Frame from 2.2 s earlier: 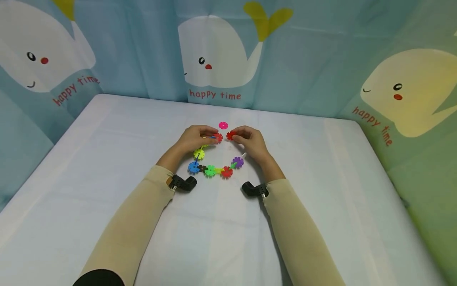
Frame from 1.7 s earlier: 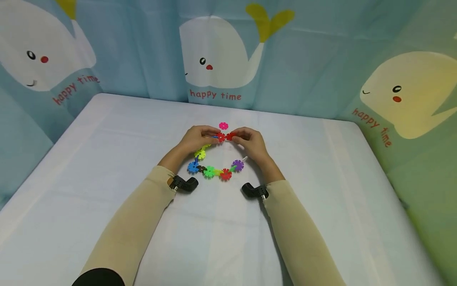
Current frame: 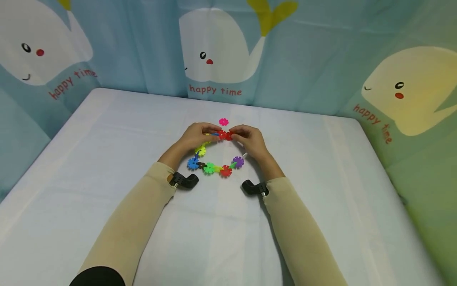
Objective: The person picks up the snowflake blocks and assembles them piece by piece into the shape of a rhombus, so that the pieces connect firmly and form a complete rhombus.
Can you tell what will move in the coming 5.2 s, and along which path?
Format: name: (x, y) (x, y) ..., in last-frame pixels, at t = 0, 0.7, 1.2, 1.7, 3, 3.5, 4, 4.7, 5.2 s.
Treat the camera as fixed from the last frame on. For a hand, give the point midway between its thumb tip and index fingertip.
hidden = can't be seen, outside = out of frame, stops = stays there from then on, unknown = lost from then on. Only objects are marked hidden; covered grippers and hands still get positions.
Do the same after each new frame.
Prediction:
red snowflake block: (228, 136) (228, 136) (229, 134) (229, 134) (227, 134) (226, 134) (226, 130) (220, 128) (220, 129)
right hand: (240, 133) (239, 133) (240, 133) (240, 133) (237, 132) (237, 132) (241, 128) (241, 121) (235, 120)

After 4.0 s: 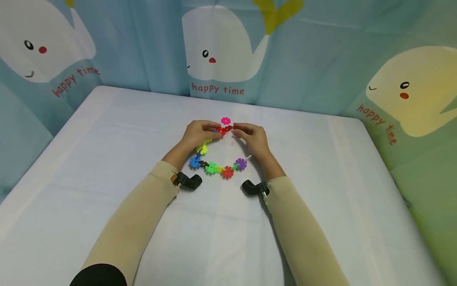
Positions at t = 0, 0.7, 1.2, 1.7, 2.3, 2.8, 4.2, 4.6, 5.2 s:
pink snowflake block: (226, 121) (226, 121) (226, 121) (228, 122) (231, 126) (232, 130) stops
right hand: (243, 128) (243, 120) (238, 119) (236, 123) (240, 127) (242, 128) (248, 128) stops

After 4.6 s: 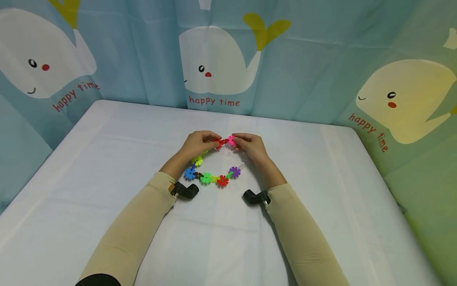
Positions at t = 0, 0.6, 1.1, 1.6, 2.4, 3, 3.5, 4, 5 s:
multicolored snowflake block chain: (190, 174) (190, 174) (190, 177) (193, 179) (193, 179) (192, 179) (192, 178) (191, 178) (210, 185)
pink snowflake block: (233, 141) (231, 141) (229, 142) (229, 142) (228, 142) (225, 140) stops
right hand: (243, 136) (241, 137) (240, 138) (240, 139) (239, 139) (250, 147) (257, 161) (251, 174) (256, 161)

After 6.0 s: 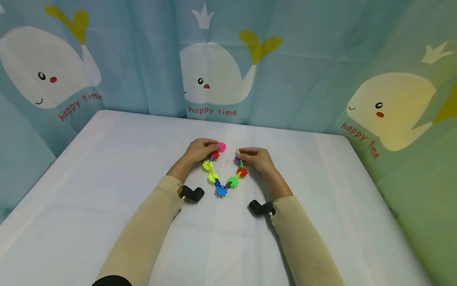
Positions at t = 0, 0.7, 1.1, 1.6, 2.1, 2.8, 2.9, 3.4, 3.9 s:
pink snowflake block: (221, 147) (230, 146) stops
left hand: (228, 144) (236, 143) stops

